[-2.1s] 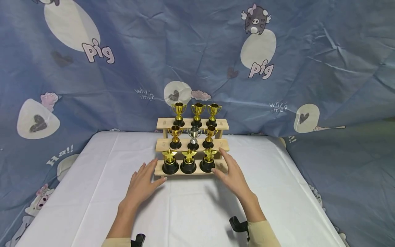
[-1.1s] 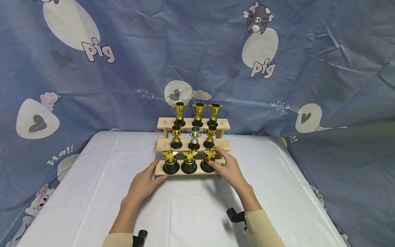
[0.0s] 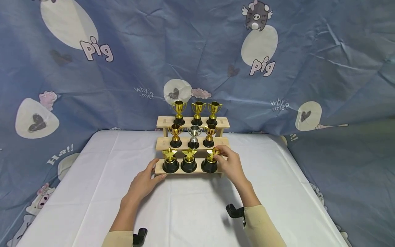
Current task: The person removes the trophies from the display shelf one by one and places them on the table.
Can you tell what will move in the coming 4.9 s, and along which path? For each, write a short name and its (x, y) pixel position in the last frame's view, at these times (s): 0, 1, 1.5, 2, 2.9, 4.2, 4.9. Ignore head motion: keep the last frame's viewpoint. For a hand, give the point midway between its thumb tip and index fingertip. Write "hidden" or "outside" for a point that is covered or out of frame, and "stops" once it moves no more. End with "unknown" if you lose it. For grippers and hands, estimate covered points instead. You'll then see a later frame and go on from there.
gold star trophy with black base: (210, 161) (227, 157) (235, 153) (238, 150) (235, 150) stops
right hand: (210, 152) (228, 147) (237, 143) (240, 141) (236, 141) (237, 141) (233, 140)

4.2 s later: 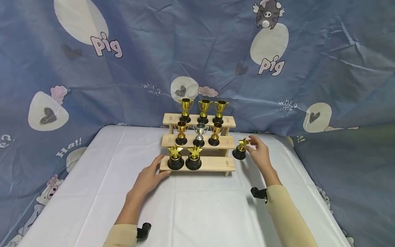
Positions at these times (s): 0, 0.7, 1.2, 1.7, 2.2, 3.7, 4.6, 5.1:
right hand: (243, 141) (239, 139) (226, 145) (221, 147) (213, 148) (194, 149) stops

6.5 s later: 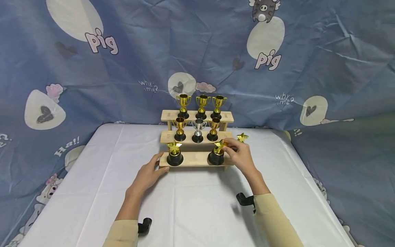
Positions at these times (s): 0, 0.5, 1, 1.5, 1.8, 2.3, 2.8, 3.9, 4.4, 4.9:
gold star trophy with black base: (217, 153) (228, 151) (235, 150) (244, 150) (247, 150) (251, 149) (253, 146) (253, 144) stops
right hand: (218, 144) (230, 142) (238, 141) (246, 141) (249, 142) (254, 141) (256, 139) (254, 138) stops

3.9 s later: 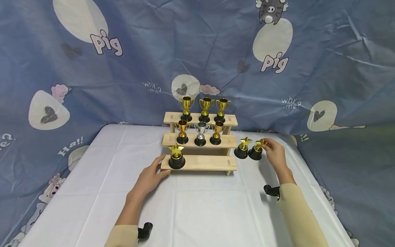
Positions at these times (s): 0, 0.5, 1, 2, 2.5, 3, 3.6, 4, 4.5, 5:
right hand: (258, 142) (262, 141) (260, 140) (238, 144) (227, 146) (217, 149) (206, 150) (197, 151) (189, 151) (180, 149)

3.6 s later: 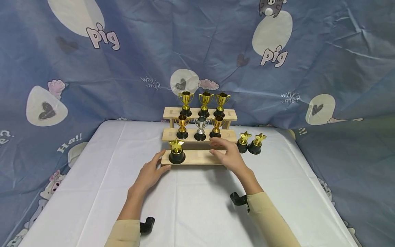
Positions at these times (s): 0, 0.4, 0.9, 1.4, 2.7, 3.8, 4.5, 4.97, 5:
gold star trophy with black base: (177, 152) (177, 152) (177, 152) (177, 152) (177, 153) (190, 152) (201, 152) (209, 151) (210, 151)
right hand: (206, 145) (198, 146) (189, 146) (180, 145) (174, 145) (189, 142) (202, 142) (210, 142) (210, 142)

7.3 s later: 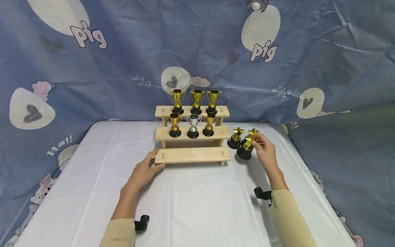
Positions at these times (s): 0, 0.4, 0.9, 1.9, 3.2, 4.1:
gold star trophy with black base: (246, 148) (251, 148) (256, 147) (263, 141) stops
right hand: (249, 138) (254, 139) (259, 138) (267, 132) (267, 131) (270, 128)

